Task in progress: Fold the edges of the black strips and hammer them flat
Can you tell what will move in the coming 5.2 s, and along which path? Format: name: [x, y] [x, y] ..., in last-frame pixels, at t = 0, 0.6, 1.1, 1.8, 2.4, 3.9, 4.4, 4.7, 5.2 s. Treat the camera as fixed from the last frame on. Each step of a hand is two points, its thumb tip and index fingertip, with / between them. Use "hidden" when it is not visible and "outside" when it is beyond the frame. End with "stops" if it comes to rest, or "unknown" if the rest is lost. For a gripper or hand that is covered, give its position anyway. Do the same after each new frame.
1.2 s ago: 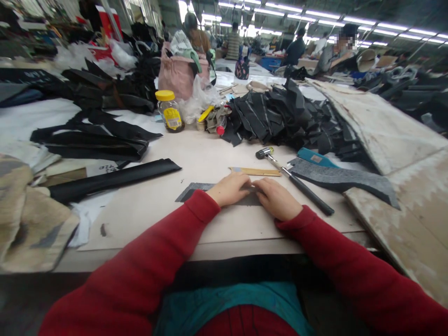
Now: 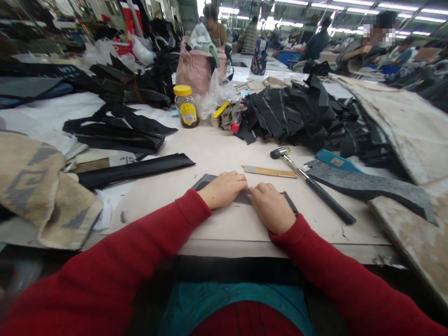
black strip with folded edges: [243, 196] [238, 197] [235, 197] [236, 198] [240, 204] [243, 232] stops
left hand: [241, 189]/[245, 191] [228, 189]/[234, 191] [215, 185]/[222, 186] [205, 184]/[214, 180] [206, 188]/[211, 173] [219, 177]/[223, 180] [219, 178]/[224, 177] [218, 181]/[225, 180] [217, 182]/[224, 180]
right hand: [249, 196]/[251, 197] [238, 195]/[238, 195] [234, 193]/[229, 192] [224, 191]/[218, 184] [218, 195]/[220, 193] [229, 195]/[226, 184] [229, 194]/[227, 184] [229, 194]/[227, 185] [226, 191]/[227, 186]

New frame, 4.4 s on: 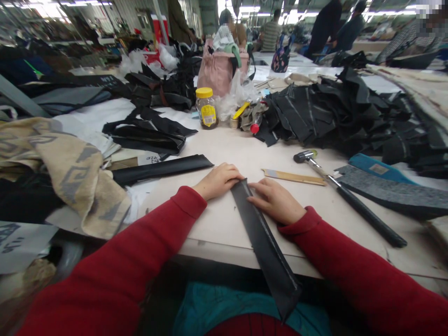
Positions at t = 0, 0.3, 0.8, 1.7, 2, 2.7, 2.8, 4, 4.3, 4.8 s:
mallet with black handle: [337, 188] [337, 188] [337, 188] [337, 188] [337, 188] [337, 188] [337, 188] [298, 196] [269, 193] [289, 190]
left hand: [239, 181]/[244, 180] [238, 184]/[244, 183] [237, 184]/[243, 183] [230, 180]/[236, 177] [228, 180]/[235, 178] [218, 182]/[225, 181] [220, 182]/[224, 181] [233, 184]/[236, 173] [231, 186]/[232, 171] [231, 185]/[232, 170]
right hand: [249, 198]/[247, 187] [249, 198]/[247, 189] [246, 195]/[247, 189] [242, 187]/[246, 189] [243, 185]/[238, 180] [243, 186]/[236, 181] [243, 185]/[236, 180] [311, 218]/[303, 193] [279, 208]/[268, 189] [294, 205]/[287, 183]

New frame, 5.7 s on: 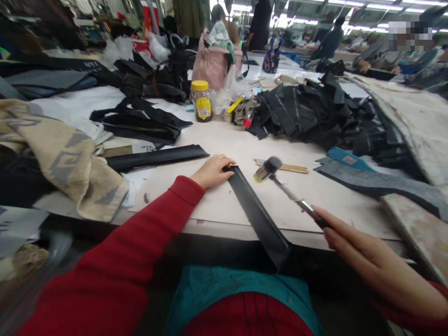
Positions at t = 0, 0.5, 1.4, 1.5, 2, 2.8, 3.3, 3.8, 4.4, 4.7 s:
black strip with folded edges: [257, 214] [256, 212] [255, 215] [255, 216] [255, 216] [255, 215] [282, 167] hidden hidden hidden
mallet with black handle: [305, 207] [386, 248] [320, 186] [297, 192] [281, 191] [311, 171] stops
left hand: [233, 173]/[237, 165] [230, 169]/[233, 164] [234, 172]/[235, 167] [234, 172]/[235, 167] [234, 172]/[235, 166] [236, 174]/[241, 167] [225, 148]/[223, 137] [230, 164]/[235, 156] [236, 165]/[242, 161] [269, 172]/[279, 171]
right hand: [330, 241]/[314, 212] [373, 277]/[361, 238] [327, 209]/[318, 184] [311, 214]/[299, 192] [293, 206]/[282, 190] [276, 195]/[269, 175] [294, 174]/[283, 149] [333, 158]/[331, 162] [351, 153]/[339, 151] [339, 178]/[333, 180]

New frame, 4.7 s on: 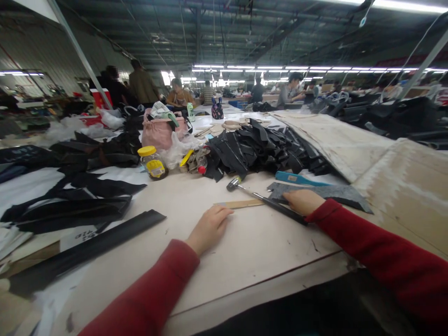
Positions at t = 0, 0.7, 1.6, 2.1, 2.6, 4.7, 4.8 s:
gray-backed strip with black edge: [323, 194] [330, 193] [312, 188] [286, 200] [254, 213] [199, 237] [199, 237]
left hand: [227, 219]/[235, 214] [267, 189]/[267, 188] [277, 192]/[273, 195] [278, 195]/[275, 196] [232, 230]/[233, 220] unknown
right hand: [288, 200]/[286, 202] [293, 190]/[287, 191] [291, 176]/[284, 177] unknown

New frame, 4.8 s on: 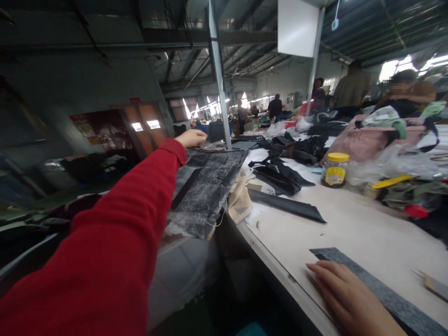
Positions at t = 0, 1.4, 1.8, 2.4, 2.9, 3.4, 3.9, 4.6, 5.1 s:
large mottled dark board: [206, 189] [174, 188] [176, 186] [178, 185] [167, 188] [210, 172] stops
gray panel with serrated edge: hidden [162, 186] [164, 182] [164, 181] [165, 140] [226, 154] [292, 169] [297, 194] [298, 194]
left hand: [206, 142]/[208, 140] [151, 195]/[150, 195] [150, 189]/[150, 190] [146, 182]/[158, 185] [158, 138]/[157, 135] unknown
right hand: [318, 286]/[306, 272] [200, 233]/[200, 222] [202, 233]/[203, 222] [202, 234]/[202, 222] [181, 223]/[179, 210] [210, 245]/[202, 223] [254, 247]/[247, 226] [278, 261]/[277, 267] [297, 244]/[290, 247]

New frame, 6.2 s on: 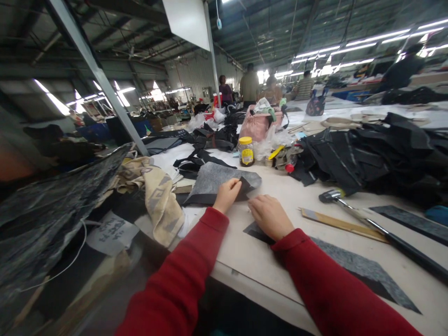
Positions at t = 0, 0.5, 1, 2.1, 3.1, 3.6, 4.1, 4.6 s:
gray panel with serrated edge: [221, 184] [229, 186] [226, 186] [226, 185] [258, 187] stops
flat black strip: [227, 194] [228, 190] [118, 124] [246, 230] stops
bundle of black strips: [190, 168] [190, 168] [190, 168] [190, 168] [198, 168] [189, 160] [175, 152] [224, 162]
left hand: [239, 183]/[242, 185] [221, 175]/[225, 177] [68, 85]/[84, 81] [202, 177]/[202, 171] [217, 173]/[219, 169] [184, 156]/[186, 155] [167, 149]/[168, 148] [218, 179]/[229, 178]
right hand: [250, 207]/[249, 208] [250, 211]/[251, 212] [250, 210]/[250, 203] [259, 210]/[256, 205] [259, 209]/[255, 203] [258, 208]/[254, 203] [259, 209]/[254, 203] [264, 188]/[250, 193]

